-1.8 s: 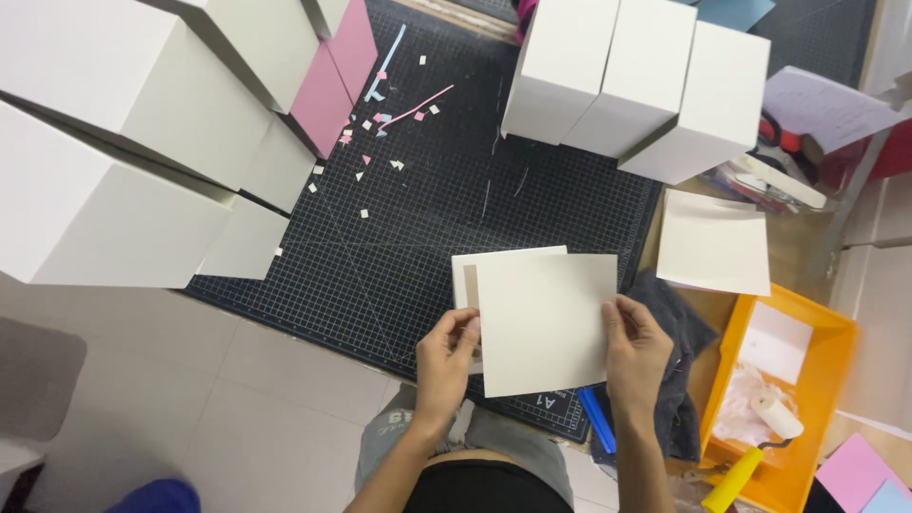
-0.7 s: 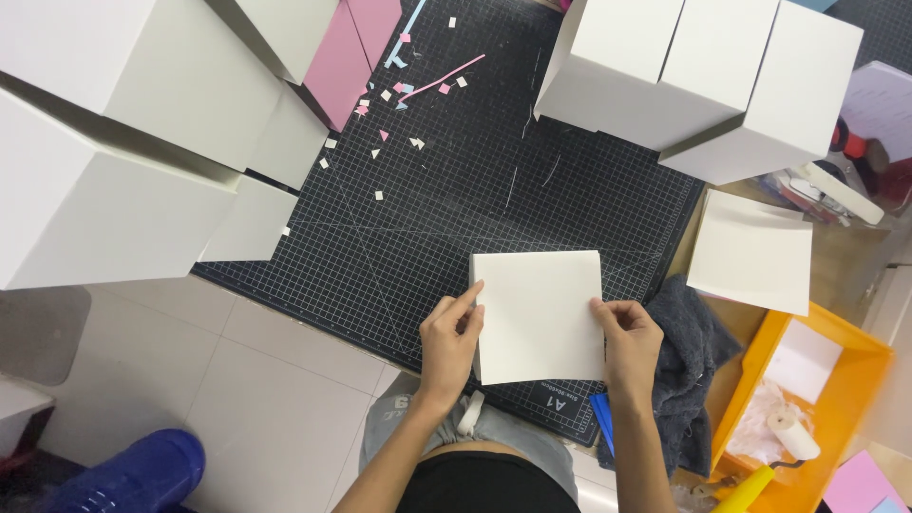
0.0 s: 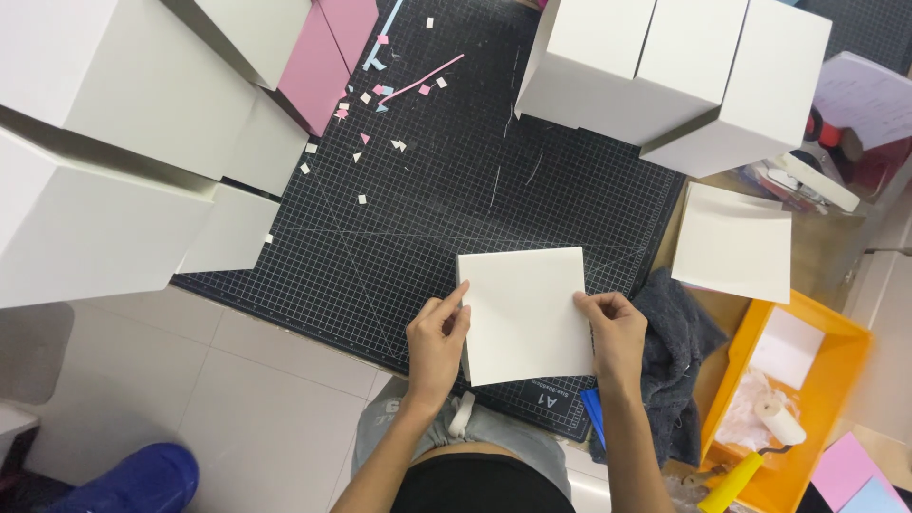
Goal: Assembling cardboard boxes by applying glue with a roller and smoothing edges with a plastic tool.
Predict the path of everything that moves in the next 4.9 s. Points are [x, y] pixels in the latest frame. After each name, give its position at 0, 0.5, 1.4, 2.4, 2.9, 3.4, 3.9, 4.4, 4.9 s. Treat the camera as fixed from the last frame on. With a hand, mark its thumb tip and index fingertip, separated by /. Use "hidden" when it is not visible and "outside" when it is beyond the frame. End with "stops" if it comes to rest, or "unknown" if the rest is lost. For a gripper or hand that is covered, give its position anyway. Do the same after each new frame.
blue plastic scraper: [593, 416] [593, 416] [593, 416] [593, 416] [593, 416] [593, 416] [593, 416] [591, 402] [605, 372]
left hand: [467, 312]/[465, 286] [470, 287]/[445, 256] [474, 267]/[465, 246] [484, 370]/[459, 312] [486, 370]/[462, 314] [486, 369]/[462, 314] [523, 369]/[454, 294] [592, 348]/[601, 299] [532, 305]/[550, 263]
right hand: [569, 298]/[578, 303] [571, 261]/[591, 249] [563, 256]/[575, 240] [561, 362]/[577, 316] [564, 357]/[577, 318] [561, 360]/[579, 316] [553, 342]/[579, 315] [593, 403]/[617, 380] [595, 378]/[633, 354]

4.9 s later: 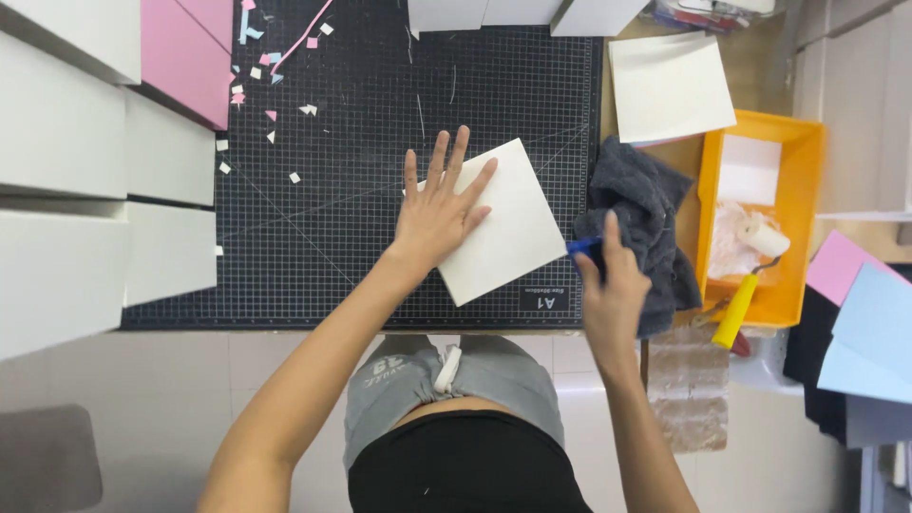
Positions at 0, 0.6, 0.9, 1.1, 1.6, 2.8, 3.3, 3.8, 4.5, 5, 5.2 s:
blue plastic scraper: [586, 249] [480, 267] [510, 255] [564, 232] [485, 146] [404, 209] [407, 186] [451, 224] [446, 178] [476, 173] [509, 247]
left hand: [492, 208]/[494, 161] [489, 208]/[494, 160] [491, 207]/[495, 160] [489, 211]/[490, 163] [493, 303]/[495, 269] [486, 311]/[491, 280] [483, 312]/[487, 277] [485, 312]/[489, 279] [482, 299]/[490, 272] [487, 293]/[496, 271] [485, 291]/[496, 269]
right hand: [576, 256]/[602, 217] [489, 273]/[504, 243] [504, 267]/[513, 242] [555, 241]/[566, 215] [496, 140]/[476, 122] [412, 210]/[390, 201] [425, 187]/[405, 183] [455, 227]/[446, 227] [466, 173]/[449, 178] [498, 170]/[478, 169] [532, 221]/[504, 232]

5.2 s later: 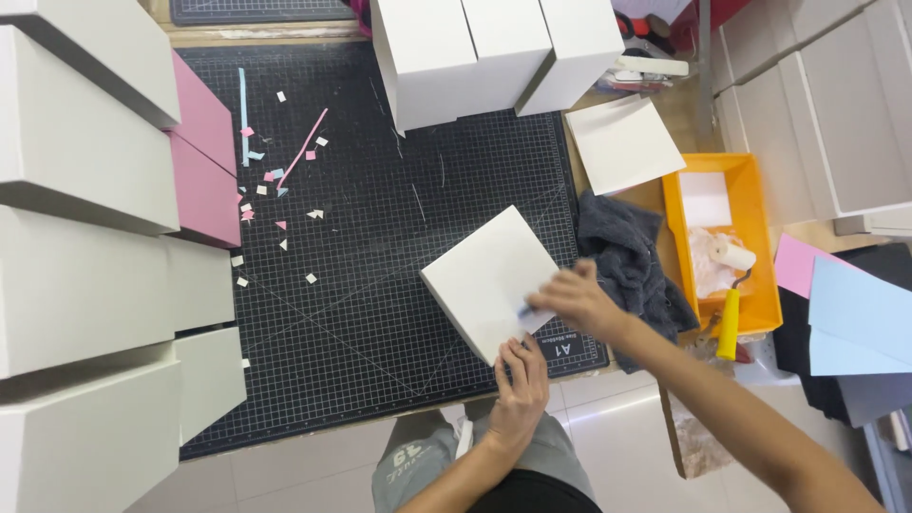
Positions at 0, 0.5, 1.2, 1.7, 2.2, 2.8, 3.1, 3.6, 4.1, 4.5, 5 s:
white paper sheet: [502, 282] [499, 281] [494, 275] [495, 272] [493, 278] [513, 269] [520, 276] [510, 265] [510, 265] [505, 269] [495, 259]
white cardboard box: [499, 285] [496, 284] [490, 279] [492, 275] [489, 281] [508, 273] [517, 279] [508, 266] [508, 266] [503, 269] [493, 260]
blue plastic scraper: [529, 309] [518, 234] [513, 208] [419, 254] [504, 193] [485, 246] [514, 283] [581, 265] [619, 283] [612, 256] [522, 181]
left hand: [521, 357]/[527, 334] [463, 310]/[421, 273] [449, 291]/[410, 261] [447, 291]/[407, 258] [451, 289]/[409, 257] [448, 265]/[440, 251] [461, 264]/[459, 210] [535, 239]/[535, 192] [536, 230]/[537, 186] [530, 235]/[524, 192] [512, 226]/[476, 194]
right hand: [547, 283]/[524, 298] [520, 241]/[528, 211] [501, 227]/[505, 201] [433, 254]/[434, 223] [494, 205]/[498, 187] [469, 273]/[476, 242] [527, 286]/[539, 266] [571, 287]/[578, 265] [613, 295]/[641, 271] [597, 274]/[617, 245] [531, 194]/[521, 170]

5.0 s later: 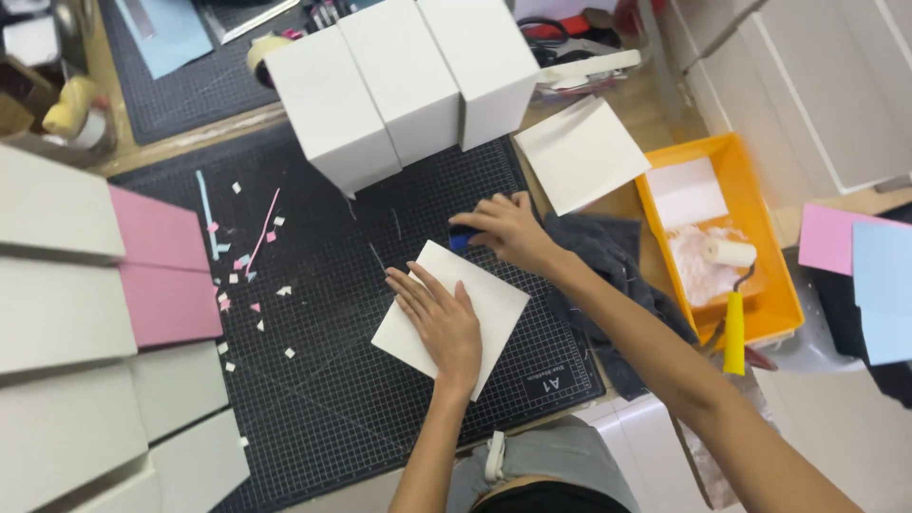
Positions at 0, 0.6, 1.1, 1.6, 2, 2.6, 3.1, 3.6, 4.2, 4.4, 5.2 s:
blue plastic scraper: [462, 237] [496, 270] [440, 204] [402, 221] [423, 249] [454, 241] [463, 245] [518, 297] [565, 340] [487, 407] [555, 391]
left hand: [456, 286]/[411, 264] [433, 302]/[387, 274] [429, 303]/[378, 278] [427, 302]/[382, 278] [440, 301]/[390, 275] [464, 302]/[411, 274] [466, 302]/[417, 270] [466, 304]/[420, 272] [480, 305]/[432, 268] [504, 315]/[441, 262] [479, 320]/[463, 285]
right hand: [475, 247]/[457, 226] [493, 275]/[478, 258] [445, 208]/[435, 195] [446, 221]/[408, 235] [456, 234]/[415, 237] [468, 236]/[442, 241] [474, 253]/[453, 240] [535, 298]/[507, 288] [547, 357]/[555, 336] [495, 417]/[491, 398] [550, 398]/[558, 385]

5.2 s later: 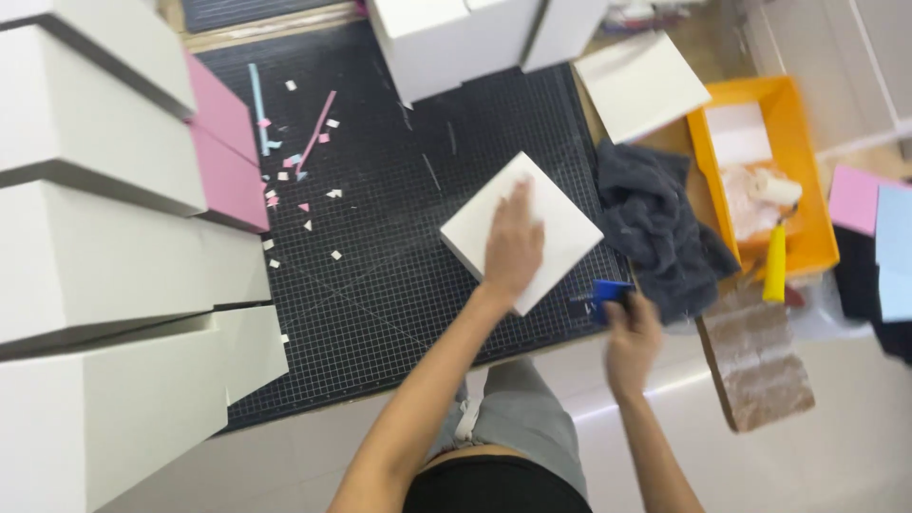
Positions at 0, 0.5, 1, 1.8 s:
blue plastic scraper: [611, 299] [523, 226] [426, 145] [528, 174]
left hand: [543, 225]/[534, 186] [565, 288]/[575, 248] [562, 276]/[560, 236] [432, 231]/[430, 228]
right hand: [606, 305]/[614, 293] [432, 239]/[415, 237] [423, 159]/[416, 133] [509, 174]/[492, 163]

